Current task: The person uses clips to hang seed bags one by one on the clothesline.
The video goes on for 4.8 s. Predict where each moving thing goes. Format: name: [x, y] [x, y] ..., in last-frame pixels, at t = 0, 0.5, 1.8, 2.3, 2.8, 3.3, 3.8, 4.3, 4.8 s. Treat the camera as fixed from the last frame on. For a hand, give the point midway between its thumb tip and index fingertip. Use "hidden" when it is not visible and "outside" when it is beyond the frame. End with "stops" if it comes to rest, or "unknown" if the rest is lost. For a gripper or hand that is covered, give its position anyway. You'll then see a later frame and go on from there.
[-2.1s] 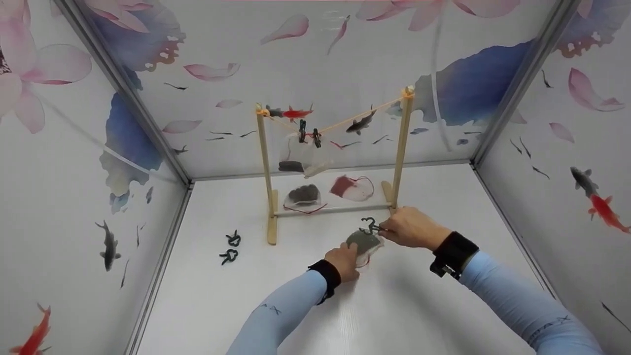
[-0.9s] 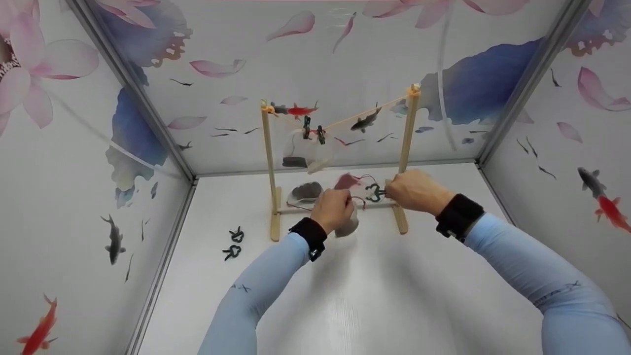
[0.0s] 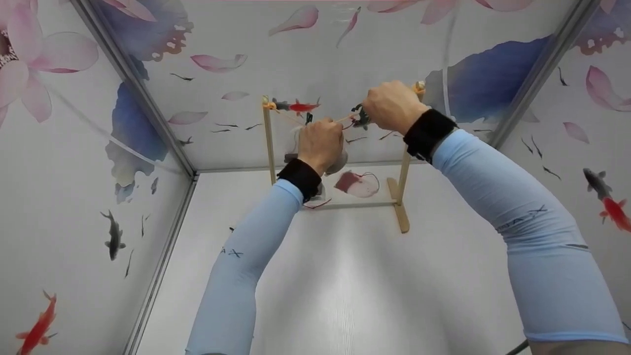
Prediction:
black clip: [360, 116] [347, 124] [348, 134] stops
black clip: [233, 250] [233, 250] [233, 250] [233, 250] [233, 250] [237, 251] [244, 256] [296, 253] [338, 224]
left hand: [342, 135] [339, 128] [327, 148] [270, 175] [250, 222] [241, 252] [252, 256] [303, 245] [340, 216]
right hand: [386, 115] [367, 119] [372, 154] [396, 171] [410, 190] [415, 205] [410, 212] [379, 224] [352, 231]

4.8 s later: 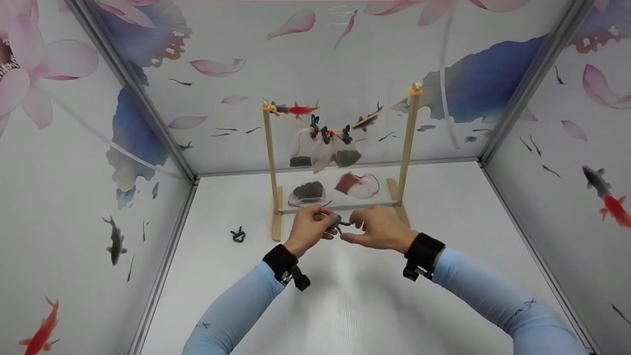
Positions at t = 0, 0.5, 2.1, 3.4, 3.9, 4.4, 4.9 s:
mesh bag of dark seeds: [309, 192] [309, 192] [311, 192] [334, 251] [340, 253] [364, 195] [362, 160]
black clip: [338, 225] [349, 223] [373, 243] [380, 248] [381, 245] [387, 187] [379, 121]
left hand: [340, 217] [347, 219] [304, 206] [334, 212] [343, 234] [361, 186] [363, 151]
right hand: [353, 232] [362, 230] [389, 251] [395, 255] [397, 250] [409, 192] [408, 122]

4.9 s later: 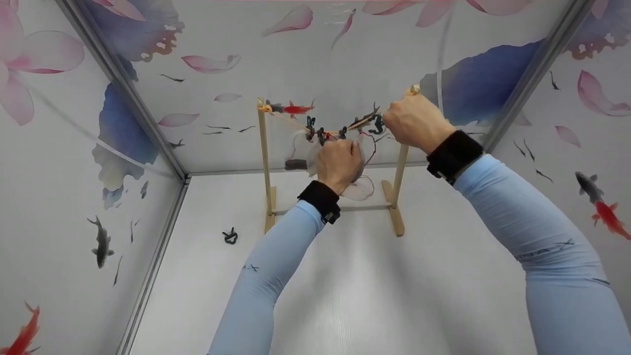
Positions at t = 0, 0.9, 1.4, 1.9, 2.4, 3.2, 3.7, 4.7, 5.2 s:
black clip: [378, 124] [358, 128] [356, 127] [358, 131] [351, 136] stops
black clip: [230, 237] [230, 237] [230, 237] [230, 237] [230, 237] [230, 237] [236, 247] [309, 245] [359, 229]
left hand: [360, 153] [358, 141] [358, 133] [359, 148] [338, 181] [240, 240] [241, 249] [316, 233] [372, 220]
right hand: [406, 126] [377, 123] [379, 127] [372, 132] [386, 163] [397, 194] [400, 206] [371, 225] [365, 233]

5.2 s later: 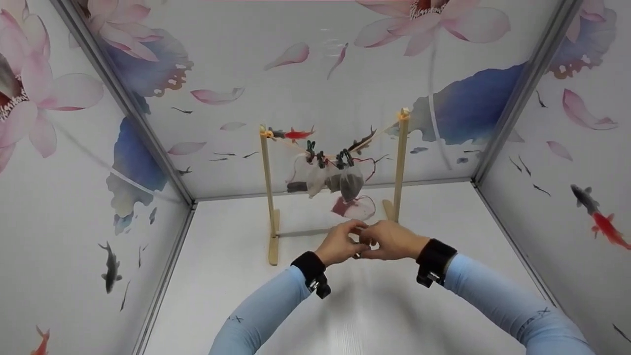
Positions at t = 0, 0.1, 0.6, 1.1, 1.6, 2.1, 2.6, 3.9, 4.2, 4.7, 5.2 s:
mesh bag of red seeds: [351, 208] [351, 208] [351, 208] [351, 208] [351, 208] [352, 200] [349, 201] [299, 198] [279, 181] [276, 166] [291, 164]
black clip: [359, 247] [361, 248] [386, 260] [394, 267] [402, 276] [405, 283] [404, 283] [358, 207] [334, 171] [310, 143] [297, 137]
left hand: [373, 238] [378, 240] [366, 236] [366, 237] [368, 232] [372, 231] [366, 220] [299, 192] [278, 176] [273, 160] [287, 159]
right hand: [367, 251] [373, 253] [400, 265] [408, 276] [417, 286] [420, 295] [417, 294] [378, 216] [360, 179] [336, 144] [322, 135]

